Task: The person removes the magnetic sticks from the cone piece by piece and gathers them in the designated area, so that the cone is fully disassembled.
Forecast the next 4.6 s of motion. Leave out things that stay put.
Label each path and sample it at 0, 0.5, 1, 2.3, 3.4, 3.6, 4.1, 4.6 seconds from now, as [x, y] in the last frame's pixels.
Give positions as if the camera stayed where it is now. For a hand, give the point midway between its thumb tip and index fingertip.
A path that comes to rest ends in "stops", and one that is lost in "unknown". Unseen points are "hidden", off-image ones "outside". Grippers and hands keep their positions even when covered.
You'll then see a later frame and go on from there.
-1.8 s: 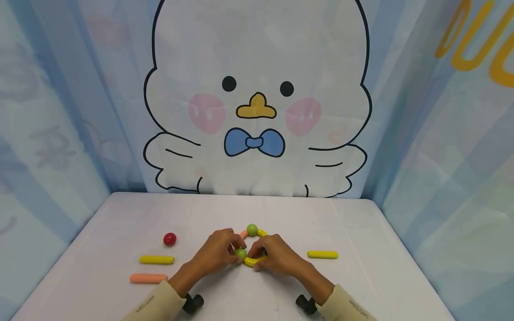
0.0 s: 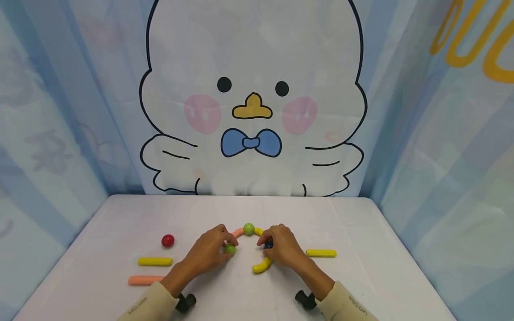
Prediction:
green ball: [230, 249] [223, 241] [221, 235] stops
curved yellow stick: [263, 267] [271, 266] [276, 265] [278, 264] [278, 262] [278, 263] [285, 266] [303, 266]
left hand: [237, 250] [230, 244] [227, 237] [260, 238] [276, 242] stops
right hand: [263, 249] [265, 249] [268, 247] [277, 242] [277, 253] [277, 253] [282, 256] [300, 256]

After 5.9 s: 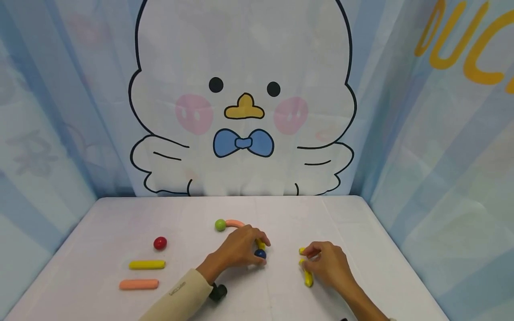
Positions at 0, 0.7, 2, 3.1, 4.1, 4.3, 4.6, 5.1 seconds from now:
green ball: [220, 225] [236, 220] stops
dark blue ball: [260, 255] [259, 256] [254, 260] [235, 257] [192, 238] [182, 235] [168, 232] [148, 237]
curved pink stick: [235, 223] [253, 220] stops
left hand: [269, 253] [263, 239] [258, 262] [243, 260] [198, 238] [189, 235] [175, 233] [155, 238]
right hand: [304, 258] [277, 254] [261, 235] [257, 236] stops

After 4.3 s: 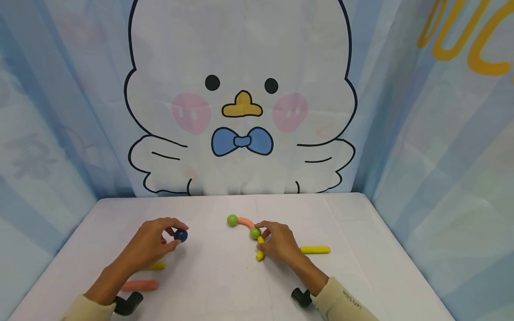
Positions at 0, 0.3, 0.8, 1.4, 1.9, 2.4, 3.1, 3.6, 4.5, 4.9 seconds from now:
dark blue ball: [181, 235] [167, 233] [147, 238] [142, 246] stops
curved yellow stick: [261, 249] [261, 248] [261, 249] [261, 249] [261, 249] [261, 249] [260, 249] [260, 249] [265, 252] [275, 249]
left hand: [187, 236] [174, 233] [154, 238] [150, 246] [153, 236] [188, 229] [239, 232] [255, 231] [256, 236] [256, 236]
right hand: [257, 235] [257, 235] [257, 236] [257, 236] [257, 236] [257, 236] [260, 239] [260, 242] [263, 245] [273, 241]

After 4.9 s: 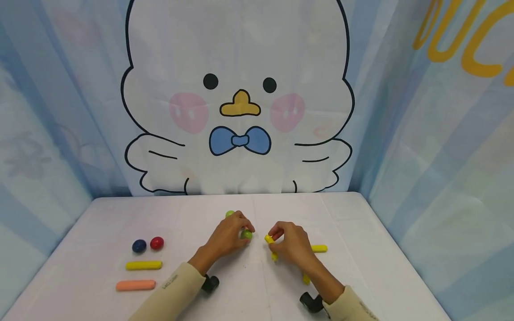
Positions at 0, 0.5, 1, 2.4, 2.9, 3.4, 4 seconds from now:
green ball: [230, 215] [230, 214] [237, 214] [238, 214] [242, 214] stops
curved yellow stick: [273, 248] [284, 249] [298, 249] [321, 267] stops
right hand: [270, 240] [282, 241] [297, 243] [318, 255] [293, 242] [263, 228] [247, 219]

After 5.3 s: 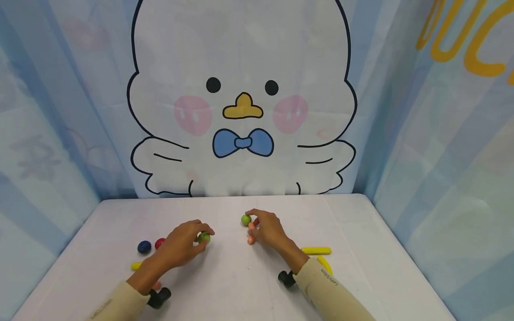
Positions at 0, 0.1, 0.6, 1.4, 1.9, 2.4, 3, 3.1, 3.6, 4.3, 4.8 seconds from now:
green ball: [246, 220] [246, 220] [246, 220] [246, 220] [246, 220] [243, 221] [235, 228] stops
green ball: [204, 238] [199, 236] [178, 227] [158, 231] [157, 231] stops
curved pink stick: [251, 233] [252, 232] [252, 233] [252, 232] [252, 233] [251, 233] [249, 236] [249, 236] [249, 241] [259, 245] [285, 246]
left hand: [213, 239] [208, 237] [186, 229] [165, 231] [164, 231] [188, 219] [228, 228] [232, 229] [240, 231] stops
right hand: [249, 221] [249, 221] [249, 221] [249, 221] [249, 221] [248, 222] [245, 230] [245, 231] [246, 236] [253, 242] [278, 241]

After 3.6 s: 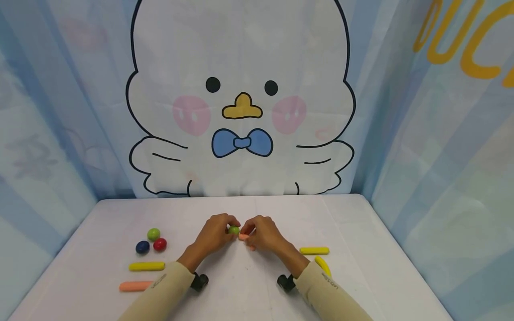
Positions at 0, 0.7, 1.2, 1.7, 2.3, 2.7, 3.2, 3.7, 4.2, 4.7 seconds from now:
green ball: [234, 230] [233, 231] [233, 231] [233, 231] [233, 231] [233, 231] [232, 234] [209, 224] [171, 216] [162, 217]
curved pink stick: [248, 241] [258, 245] [284, 246] [312, 252] [336, 260] [338, 266] stops
left hand: [239, 231] [239, 231] [239, 231] [239, 231] [239, 231] [239, 231] [237, 233] [215, 224] [179, 216] [169, 219]
right hand: [245, 236] [252, 241] [277, 241] [303, 244] [328, 253] [331, 259] stops

